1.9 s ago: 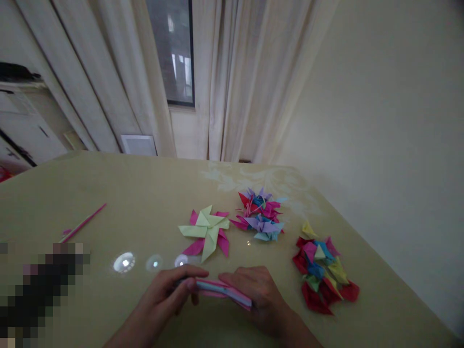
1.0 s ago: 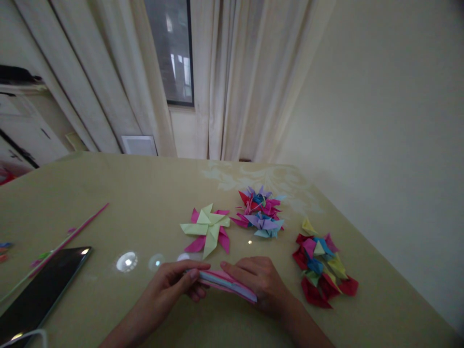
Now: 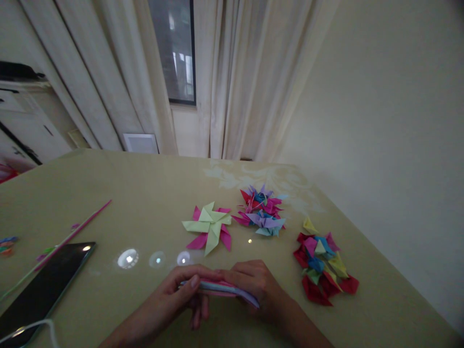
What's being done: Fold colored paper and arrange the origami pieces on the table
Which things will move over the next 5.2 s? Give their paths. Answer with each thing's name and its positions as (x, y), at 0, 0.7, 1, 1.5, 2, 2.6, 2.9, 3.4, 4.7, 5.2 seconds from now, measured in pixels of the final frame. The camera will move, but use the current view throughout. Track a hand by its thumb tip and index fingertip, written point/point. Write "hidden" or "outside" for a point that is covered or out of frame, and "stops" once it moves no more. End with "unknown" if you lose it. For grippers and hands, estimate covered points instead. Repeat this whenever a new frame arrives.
stack of folded colored paper planes: (221, 290) (213, 298) (212, 291) (214, 286) (214, 279) (219, 273) (218, 289) (212, 295) (212, 278) (211, 277)
left hand: (199, 277)/(216, 277) (187, 276)/(180, 313) (185, 269)/(176, 302) (183, 261)/(169, 294) (185, 259)/(180, 284) (179, 245)/(201, 251) (188, 259)/(201, 260) (174, 245)/(196, 250) (195, 258)/(197, 275) (196, 259)/(193, 278)
right hand: (228, 294)/(214, 276) (207, 312)/(196, 313) (208, 302)/(202, 311) (207, 305)/(210, 306) (212, 294)/(211, 299) (224, 287)/(212, 267) (222, 306)/(207, 280) (215, 312)/(204, 287) (224, 304)/(217, 261) (224, 287)/(216, 264)

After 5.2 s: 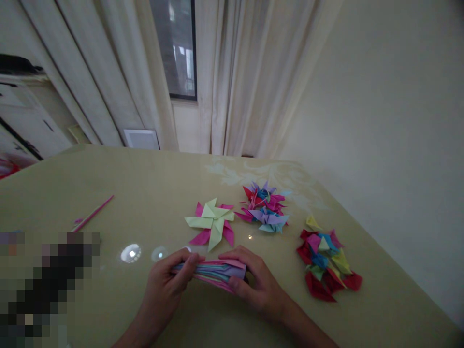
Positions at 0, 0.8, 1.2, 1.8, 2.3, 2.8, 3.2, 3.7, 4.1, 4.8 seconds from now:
stack of folded colored paper planes: (216, 273) (219, 273) (220, 278) (219, 281) (229, 271) (229, 260) (227, 262) (226, 269) (223, 266) (221, 262)
left hand: (201, 255)/(198, 274) (205, 262)/(204, 275) (211, 272)/(209, 285) (213, 272)/(212, 281) (214, 269)/(215, 287) (216, 282)/(226, 264) (221, 288)/(230, 264) (218, 295)/(231, 273) (215, 282)/(223, 284) (215, 268)/(213, 286)
right hand: (230, 283)/(220, 260) (221, 292)/(218, 260) (214, 291)/(215, 273) (223, 302)/(214, 277) (227, 277)/(234, 246) (233, 272)/(243, 233) (238, 265)/(238, 231) (236, 274)/(236, 266) (236, 269)/(233, 252) (228, 280)/(234, 259)

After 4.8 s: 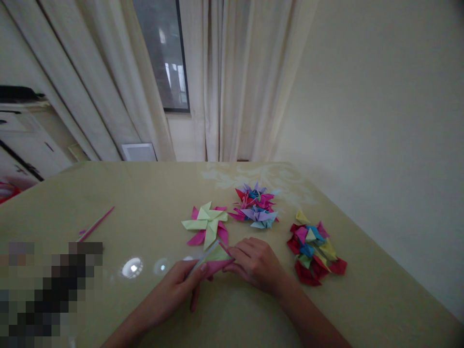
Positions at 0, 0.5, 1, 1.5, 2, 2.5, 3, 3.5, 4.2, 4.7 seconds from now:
stack of folded colored paper planes: (215, 257) (213, 255) (215, 251) (207, 252) (190, 238) (208, 250) (209, 250) (211, 249) (191, 236) (212, 251)
pink paper plane: hidden hidden hidden (221, 251) (234, 243) (249, 227) stops
pink paper plane: hidden hidden hidden hidden hidden hidden hidden (220, 253) (230, 237) hidden
red paper plane: hidden hidden hidden hidden (189, 234) (212, 249) hidden hidden hidden (231, 225)
left hand: (209, 262)/(209, 281) (200, 258)/(202, 263) (214, 264)/(211, 240) (206, 256)/(208, 246) (194, 245)/(192, 240) (200, 258)/(203, 247) (207, 262)/(209, 247) (206, 261)/(208, 248) (197, 247)/(196, 248) (207, 264)/(212, 247)
right hand: (221, 272)/(227, 254) (217, 267)/(222, 249) (214, 262)/(223, 226) (223, 247)/(231, 239) (248, 226)/(243, 228) (214, 255)/(217, 242) (219, 250)/(220, 255) (221, 251)/(227, 264) (248, 228)/(254, 241) (222, 254)/(226, 233)

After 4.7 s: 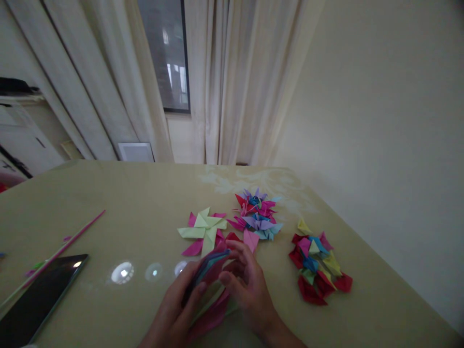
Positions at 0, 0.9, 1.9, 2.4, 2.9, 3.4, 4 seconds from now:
stack of folded colored paper planes: (210, 265) (203, 266) (212, 259) (203, 254) (209, 261) (202, 259) (191, 253)
pink paper plane: hidden (216, 272) (272, 267) (272, 267) (272, 267) hidden hidden
light blue paper plane: hidden hidden hidden (215, 258) (219, 262) (257, 261) (234, 266)
left hand: (204, 281)/(210, 259) (193, 263)/(195, 249) (198, 269)/(202, 255) (192, 263)/(194, 252) (195, 269)/(199, 254) (192, 274)/(194, 256) (191, 262)/(189, 249)
right hand: (221, 270)/(226, 244) (229, 258)/(227, 249) (230, 262)/(230, 241) (229, 260)/(226, 252) (234, 253)/(234, 259) (259, 241)/(258, 238) (249, 240)/(252, 236)

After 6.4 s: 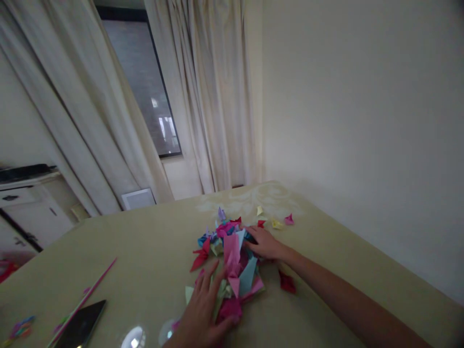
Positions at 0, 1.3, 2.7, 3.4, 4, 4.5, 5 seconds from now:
light green paper pinwheel: hidden (252, 313) hidden (203, 242) (200, 249) (195, 259) (184, 263)
magenta paper pinwheel: (230, 309) (230, 235) stops
light blue paper plane: (248, 275) (248, 275) (248, 275) (248, 275) (248, 275) (248, 275) (225, 246)
red paper crane: (202, 255) (202, 255) (202, 255) (232, 292) stops
blue paper crane: hidden (269, 293) (269, 293) (269, 293) (269, 293) (311, 316) hidden
lavender paper crane: hidden (159, 310) (159, 310) (159, 310) (159, 310) (159, 310) (182, 334)
left hand: (234, 315)/(227, 267) (241, 327)/(236, 270) (222, 263)/(230, 242) (226, 307)/(235, 266) (204, 249)/(201, 240) (199, 261)/(197, 240) (181, 321)/(176, 284)

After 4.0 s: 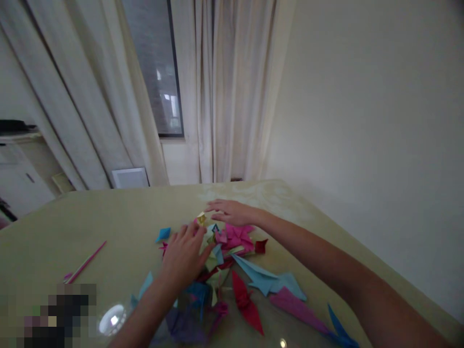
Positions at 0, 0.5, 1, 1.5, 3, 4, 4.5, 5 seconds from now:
light green paper pinwheel: (202, 243) (200, 252) (263, 302) stops
magenta paper pinwheel: (238, 235) (238, 235) (236, 230) hidden hidden (215, 215) stops
light blue paper plane: (257, 276) (257, 276) (233, 245) hidden hidden hidden hidden hidden
blue paper crane: (339, 332) outside hidden hidden hidden hidden hidden hidden
lavender paper crane: (185, 324) (185, 324) outside hidden hidden (175, 242) stops
left hand: (210, 244)/(206, 233) (204, 257)/(201, 232) (179, 322)/(175, 278) (241, 272)/(240, 242) (205, 249)/(203, 233) unknown
right hand: (210, 219)/(204, 216) outside/(299, 309) (242, 252)/(239, 231) (242, 231)/(236, 219) (219, 263)/(212, 239) (233, 228)/(222, 223) (246, 238)/(246, 212) (233, 245)/(226, 232)

